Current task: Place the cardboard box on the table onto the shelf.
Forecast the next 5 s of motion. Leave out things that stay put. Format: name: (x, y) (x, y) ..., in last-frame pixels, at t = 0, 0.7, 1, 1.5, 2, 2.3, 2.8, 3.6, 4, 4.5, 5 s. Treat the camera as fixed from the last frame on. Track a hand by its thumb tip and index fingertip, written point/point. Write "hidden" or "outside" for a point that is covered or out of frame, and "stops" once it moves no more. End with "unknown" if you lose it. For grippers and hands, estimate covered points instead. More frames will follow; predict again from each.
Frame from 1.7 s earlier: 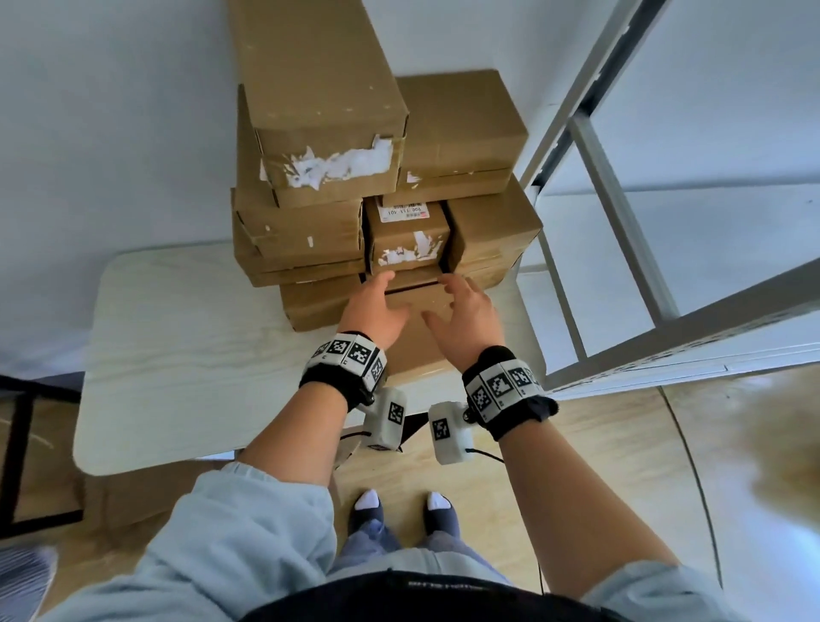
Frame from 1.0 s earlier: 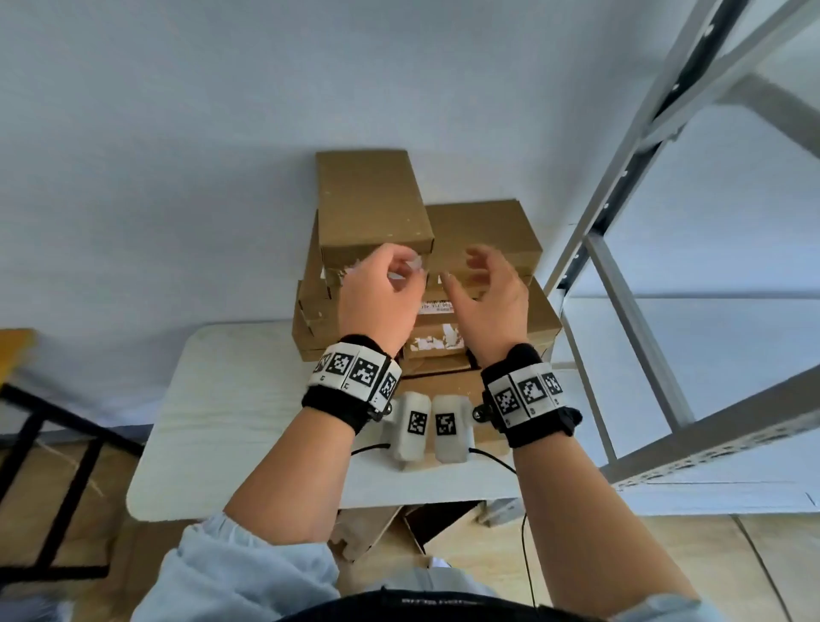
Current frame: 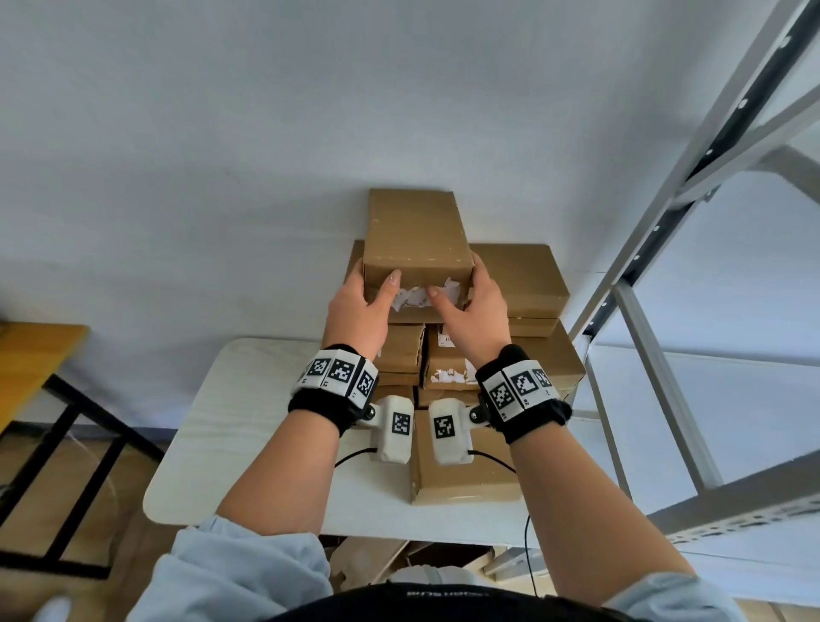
cardboard box with yellow-marked label and torn sticker: (416, 249) (478, 182) (506, 214) (528, 290) (611, 354) outside outside outside outside outside outside
left hand: (397, 271)/(384, 265) (450, 203)/(423, 166) (503, 202)/(466, 164) (523, 263)/(494, 236) (685, 402)/(609, 339) unknown
right hand: (427, 285)/(463, 252) (539, 191)/(562, 176) (602, 190)/(607, 170) (623, 251)/(624, 233) outside unknown

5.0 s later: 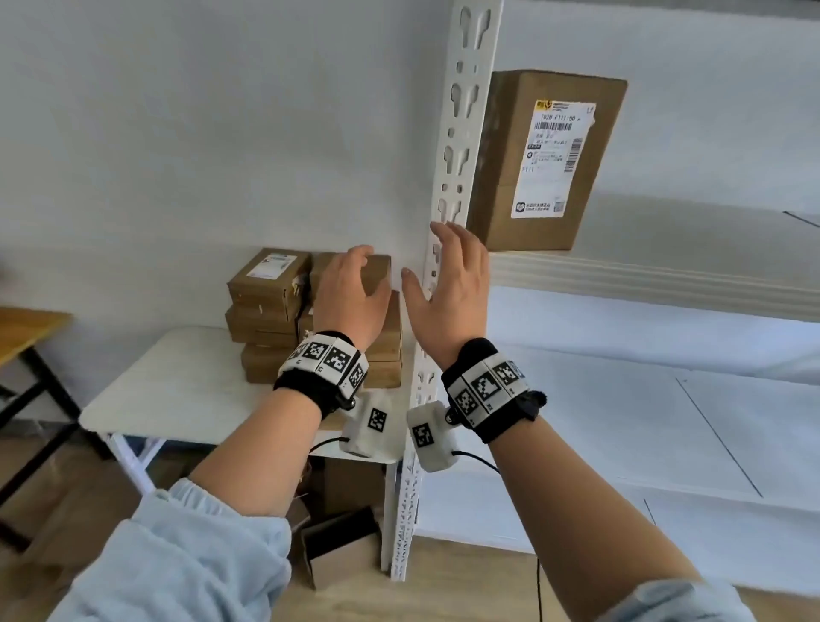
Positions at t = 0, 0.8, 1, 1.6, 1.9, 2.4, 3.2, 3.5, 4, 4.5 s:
cardboard box with blue-marked label: (270, 280) (270, 280) (270, 280) (276, 271) (258, 269) (210, 252) (457, 276) (687, 309) (755, 175) (694, 169)
left hand: (384, 274)/(371, 247) (261, 278)/(248, 259) (253, 273)/(237, 256) (258, 270)/(252, 275) (240, 273)/(234, 276) (190, 267)/(181, 261) (433, 322)/(394, 258) (626, 364)/(572, 274) (682, 226)/(654, 163) (659, 230)/(612, 164)
right hand: (410, 271)/(432, 231) (278, 281)/(298, 253) (275, 281)/(294, 257) (282, 278)/(302, 272) (264, 279)/(288, 271) (221, 281)/(257, 261) (480, 363)/(573, 302) (692, 403)/outside (744, 257)/outside (690, 233)/(751, 184)

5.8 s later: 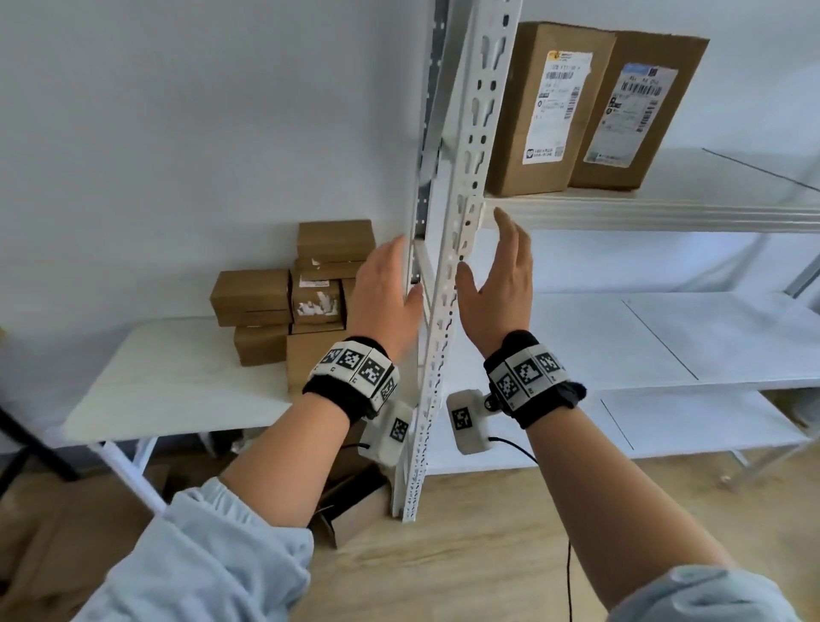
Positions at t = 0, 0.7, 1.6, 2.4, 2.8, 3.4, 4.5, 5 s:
cardboard box with yellow-marked label: (336, 246) (336, 246) (337, 241) (305, 215) (294, 230) (515, 263) outside (789, 102)
left hand: (418, 282)/(403, 234) (291, 259)/(265, 229) (321, 260)/(297, 246) (273, 223)/(248, 206) (245, 229)/(214, 195) (469, 236)/(452, 191) outside (798, 74)/outside
right hand: (467, 264)/(497, 215) (331, 259)/(346, 222) (340, 255)/(371, 234) (299, 234)/(346, 196) (281, 257)/(344, 220) (499, 296)/(584, 262) (818, 147)/outside (774, 126)/outside

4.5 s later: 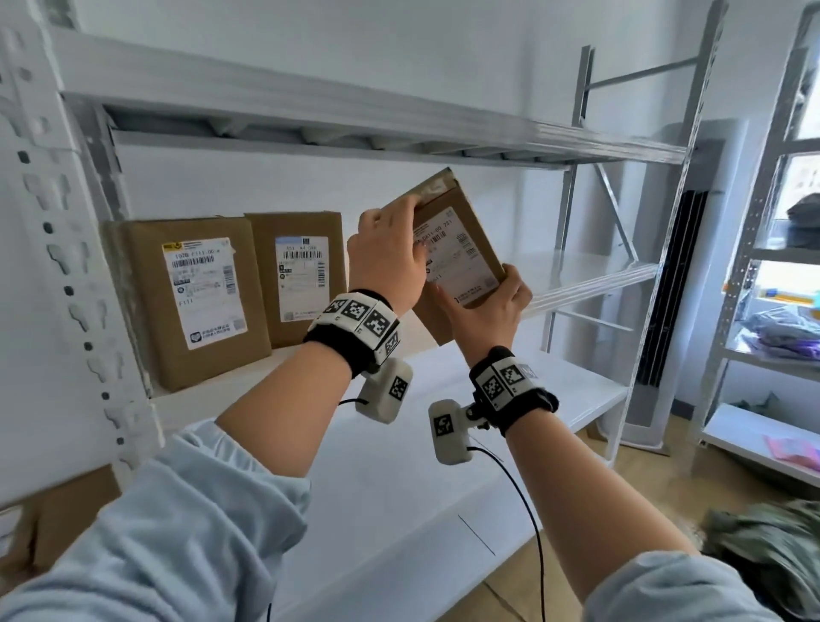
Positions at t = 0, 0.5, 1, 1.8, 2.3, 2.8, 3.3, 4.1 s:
cardboard box with yellow-marked label: (448, 257) (431, 244) (402, 264) (388, 274) stops
left hand: (420, 244)/(413, 203) (413, 231)/(418, 188) (404, 235)/(405, 209) (367, 308)/(355, 276) (219, 422)/(188, 374) outside outside outside
right hand: (433, 287)/(499, 268) (422, 266)/(467, 259) (395, 288)/(421, 295) (388, 294)/(408, 269) (255, 395)/(286, 344) outside outside outside/(84, 619)

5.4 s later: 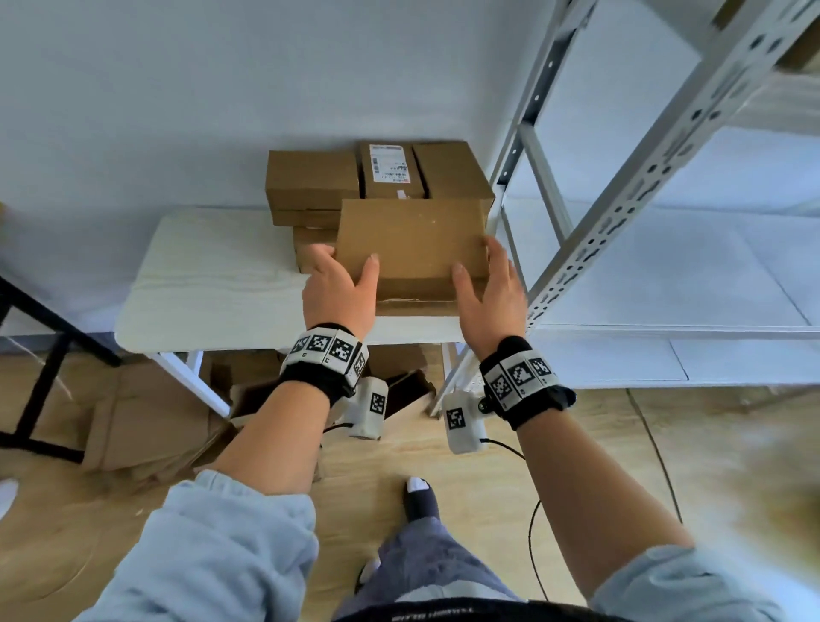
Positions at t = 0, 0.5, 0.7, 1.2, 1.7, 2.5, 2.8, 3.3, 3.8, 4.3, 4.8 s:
flat cardboard box with white label: (413, 254) (503, 249) (590, 257) outside outside outside outside outside outside outside outside
left hand: (371, 255)/(335, 253) (473, 249)/(415, 227) (571, 264)/(505, 209) outside outside outside outside outside outside outside (818, 269)/outside
right hand: (460, 262)/(487, 237) (570, 260)/(601, 235) (678, 258)/(723, 230) outside outside outside outside outside outside outside outside

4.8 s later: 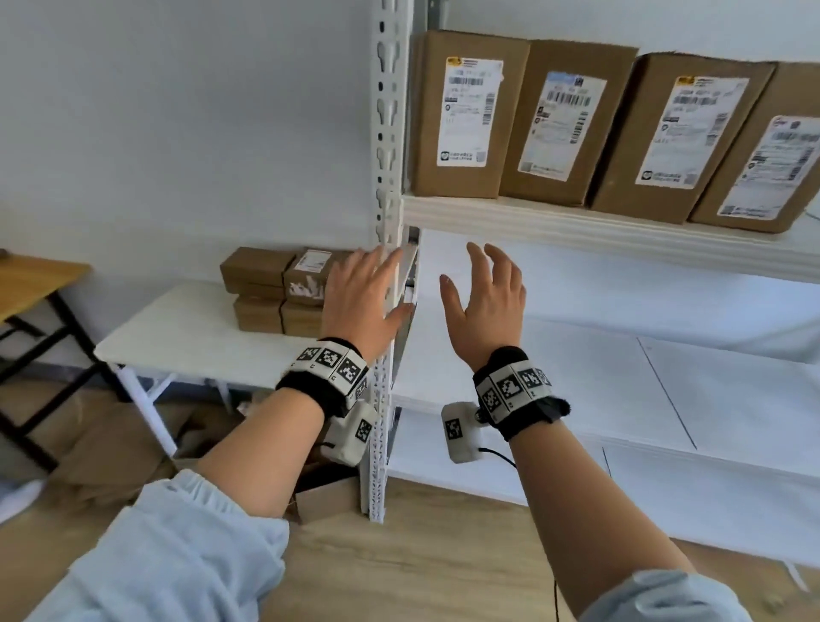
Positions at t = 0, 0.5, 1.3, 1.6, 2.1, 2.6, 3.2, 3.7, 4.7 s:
plain wide cardboard box: (258, 271) (258, 271) (258, 271) (258, 271) (260, 263) (256, 266) (258, 269) (245, 274) (285, 382)
narrow cardboard box with red-marked label and torn sticker: (309, 273) (309, 273) (309, 273) (309, 273) (314, 265) (307, 266) (304, 263) (303, 268) (354, 388)
left hand: (410, 300)/(397, 245) (301, 321)/(280, 281) (276, 290)/(260, 263) (273, 268)/(252, 242) (275, 264)/(254, 248) (271, 278)/(261, 248) (272, 284)/(275, 248) (266, 297)/(262, 251) (302, 422)/(313, 352)
right hand: (448, 277)/(470, 250) (304, 304)/(316, 279) (287, 279)/(301, 263) (290, 264)/(313, 253) (290, 269)/(318, 262) (285, 270)/(311, 264) (283, 268)/(306, 265) (278, 280)/(305, 273) (317, 406)/(357, 396)

